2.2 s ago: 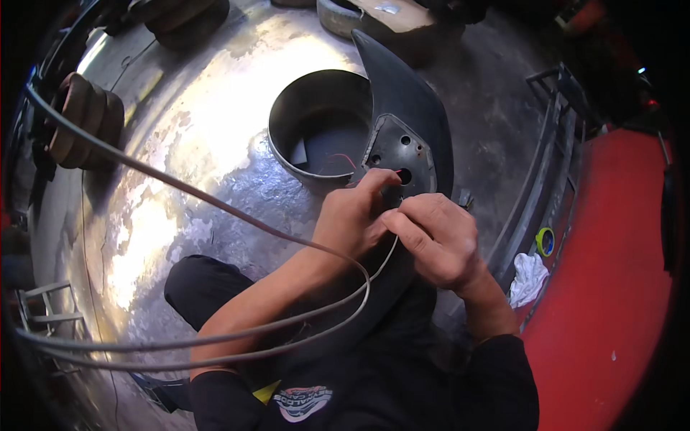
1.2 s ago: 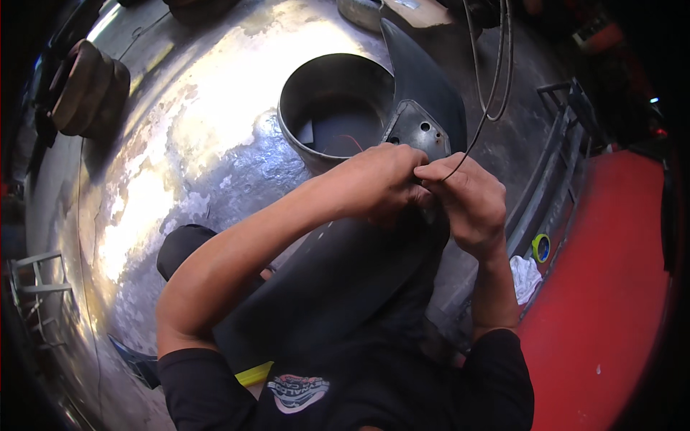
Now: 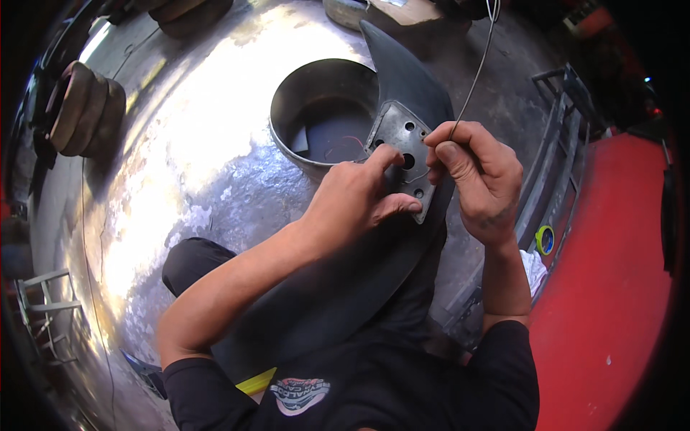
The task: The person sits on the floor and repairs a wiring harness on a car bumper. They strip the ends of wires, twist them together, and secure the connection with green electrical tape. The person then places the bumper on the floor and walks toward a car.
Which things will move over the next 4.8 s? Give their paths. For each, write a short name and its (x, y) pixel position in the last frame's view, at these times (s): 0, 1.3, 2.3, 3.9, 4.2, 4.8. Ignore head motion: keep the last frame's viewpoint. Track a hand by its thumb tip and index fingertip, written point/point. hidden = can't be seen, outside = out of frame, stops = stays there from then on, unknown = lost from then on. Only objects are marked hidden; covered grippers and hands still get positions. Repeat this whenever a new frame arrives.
long looped stiff metal wire: (483, 54) (482, 12) (433, 13) hidden hidden (447, 45)
left hand: (414, 205)/(398, 162) (412, 210)/(392, 173) (416, 189)/(414, 187) (391, 162)/(384, 180) (413, 173)/(399, 192) (409, 205)/(396, 175)
right hand: (441, 152)/(434, 150) (428, 169)/(415, 149) (426, 140)/(406, 139) unknown

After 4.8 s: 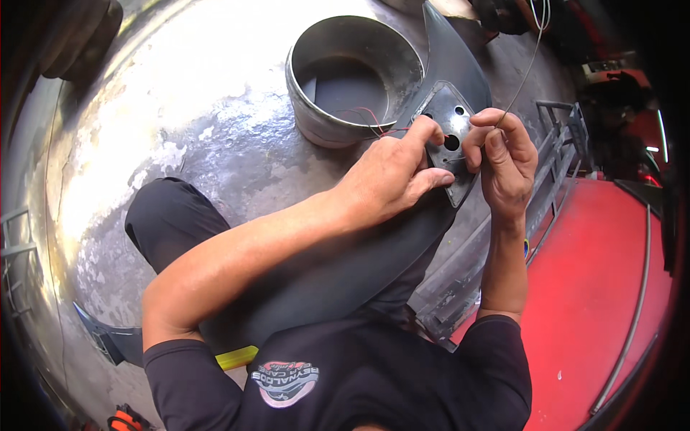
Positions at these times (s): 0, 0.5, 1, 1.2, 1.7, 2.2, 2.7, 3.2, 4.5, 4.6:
long looped stiff metal wire: (536, 48) (537, 58) (259, 252) (279, 270) (250, 206) (301, 77) outside (268, 47) (203, 116) (196, 109)
left hand: (441, 175)/(434, 141) (438, 174)/(435, 145) (429, 189)/(442, 152) (426, 203)/(433, 174) (438, 190)/(447, 187) (355, 51)/(386, 62) outside/(447, 13) (310, 34)/(403, 49) (432, 179)/(441, 181) (424, 181)/(435, 183)
right hand: (491, 131)/(469, 116) (458, 171)/(454, 157) (432, 185)/(436, 171) (432, 196)/(437, 184) (482, 169)/(485, 156) (463, 184)/(460, 162) (464, 183)/(474, 166) (466, 168)/(476, 145) (462, 154)/(464, 151) (462, 156)/(461, 148)

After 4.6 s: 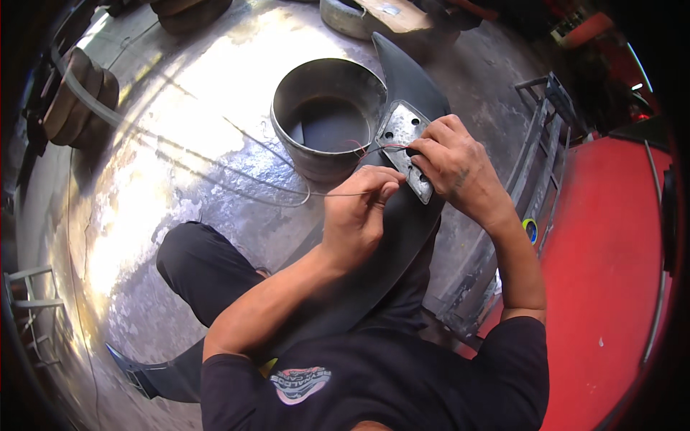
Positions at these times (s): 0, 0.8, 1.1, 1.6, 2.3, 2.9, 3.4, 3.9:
long looped stiff metal wire: (210, 164) (207, 170) (270, 103) (323, 90) (240, 124) (209, 169) (255, 125) (226, 148)
left hand: (390, 185)/(400, 184) (392, 186)/(395, 180) (393, 174)/(399, 173) (398, 172)/(404, 169) (398, 179)/(398, 174) (404, 188)/(405, 185) (401, 181)/(406, 176) (398, 182)/(399, 181)
right hand: (423, 157)/(421, 151) (422, 152)/(428, 156) (423, 153)/(429, 157) (426, 155)/(427, 152) (421, 156)/(429, 157) (423, 172)/(420, 162) (431, 151)/(430, 147) (414, 147)/(421, 146)

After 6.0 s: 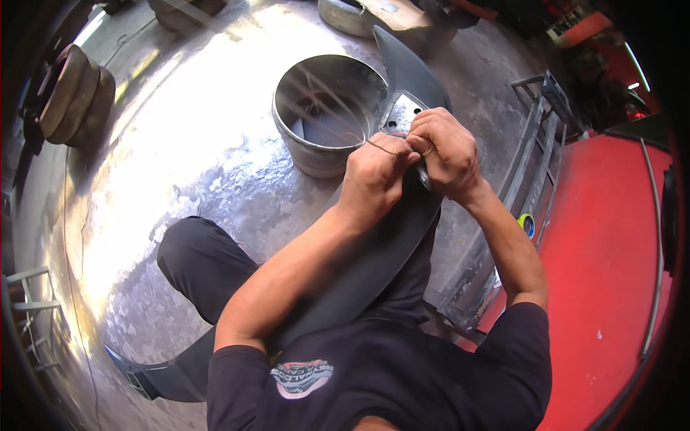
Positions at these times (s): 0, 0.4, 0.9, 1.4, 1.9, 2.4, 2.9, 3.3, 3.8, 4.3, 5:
long looped stiff metal wire: (323, 92) (283, 63) (294, 73) (329, 76) (363, 61) (340, 57) (322, 84) (286, 84) (304, 69) (332, 87) (364, 77)
left hand: (410, 158)/(410, 153) (407, 151)/(406, 148) (412, 160)/(411, 156) (410, 156)/(412, 150) (406, 152)/(409, 146) (404, 151)/(407, 143) (404, 160)/(406, 157) (403, 167)/(407, 162) (400, 167)/(409, 165) (410, 172)/(411, 169) (408, 163)/(412, 159)
right hand: (413, 135)/(417, 137) (415, 137)/(419, 136) (417, 131)/(422, 134) (420, 140)/(421, 140) (425, 145)/(426, 140) (417, 140)/(414, 136) (422, 151)/(418, 145) (420, 151)/(418, 146) (424, 143)/(429, 144) (418, 152)/(422, 152) (426, 148)/(425, 150)

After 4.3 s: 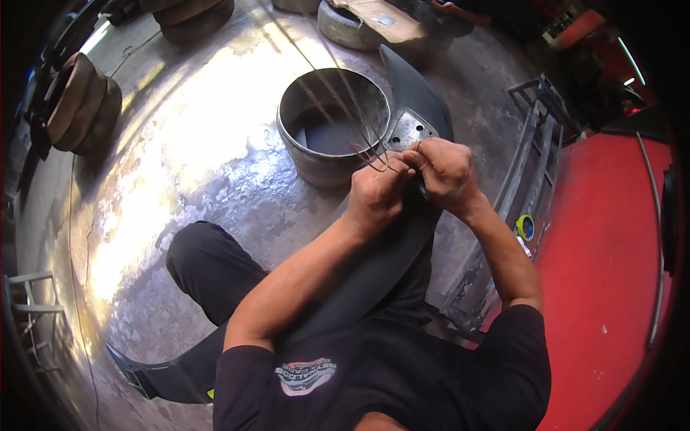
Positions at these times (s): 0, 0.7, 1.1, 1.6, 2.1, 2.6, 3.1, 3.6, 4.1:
long looped stiff metal wire: (334, 97) (362, 87) (370, 83) (412, 60) (427, 74) (435, 31) (462, 44) (495, 89) (523, 104)
left hand: (406, 173)/(407, 169) (405, 164)/(408, 160) (402, 163)/(406, 161) (411, 144)/(412, 141) (409, 150)/(411, 148) (409, 138)/(409, 129) (413, 158)/(421, 138) (416, 153)/(421, 147) (409, 132)/(412, 133)
right hand: (413, 154)/(418, 154) (421, 150)/(420, 152) (420, 163)/(416, 155) (431, 162)/(425, 149) (425, 174)/(415, 163) (417, 158)/(420, 148) (417, 154)/(426, 124) (429, 136)/(419, 137) (437, 135)/(428, 138)

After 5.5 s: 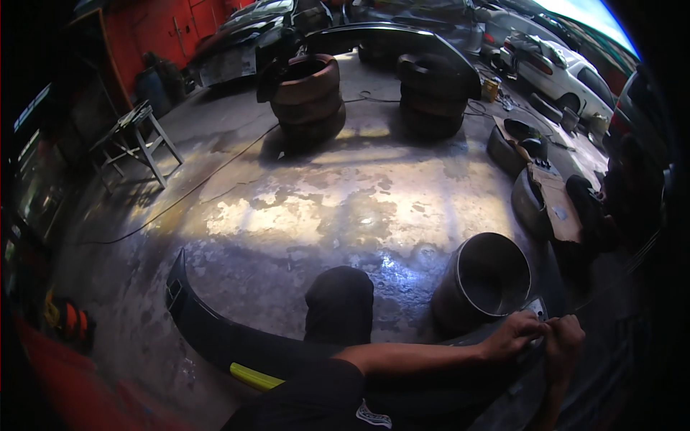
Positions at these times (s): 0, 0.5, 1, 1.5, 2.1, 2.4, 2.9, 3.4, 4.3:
long looped stiff metal wire: (625, 286) (626, 282) (613, 302) (625, 277) (592, 280) (590, 277) (576, 268) (585, 270) (588, 254)
thin red and black electrical wires: hidden hidden hidden hidden (515, 316) (518, 303) (555, 310) (573, 308) (591, 294)
left hand: (536, 337)/(544, 332) (530, 336)/(540, 331) (529, 337)/(537, 333) (532, 335)/(540, 330) (504, 320)/(513, 312) (508, 290)/(508, 290) (551, 287)/(556, 284) (570, 298)/(582, 286) (597, 267)/(604, 264)
right hand: (547, 328)/(550, 328) (545, 335)/(549, 339) (546, 336)/(547, 325) (536, 329)/(540, 329) (540, 324)/(537, 324) stops

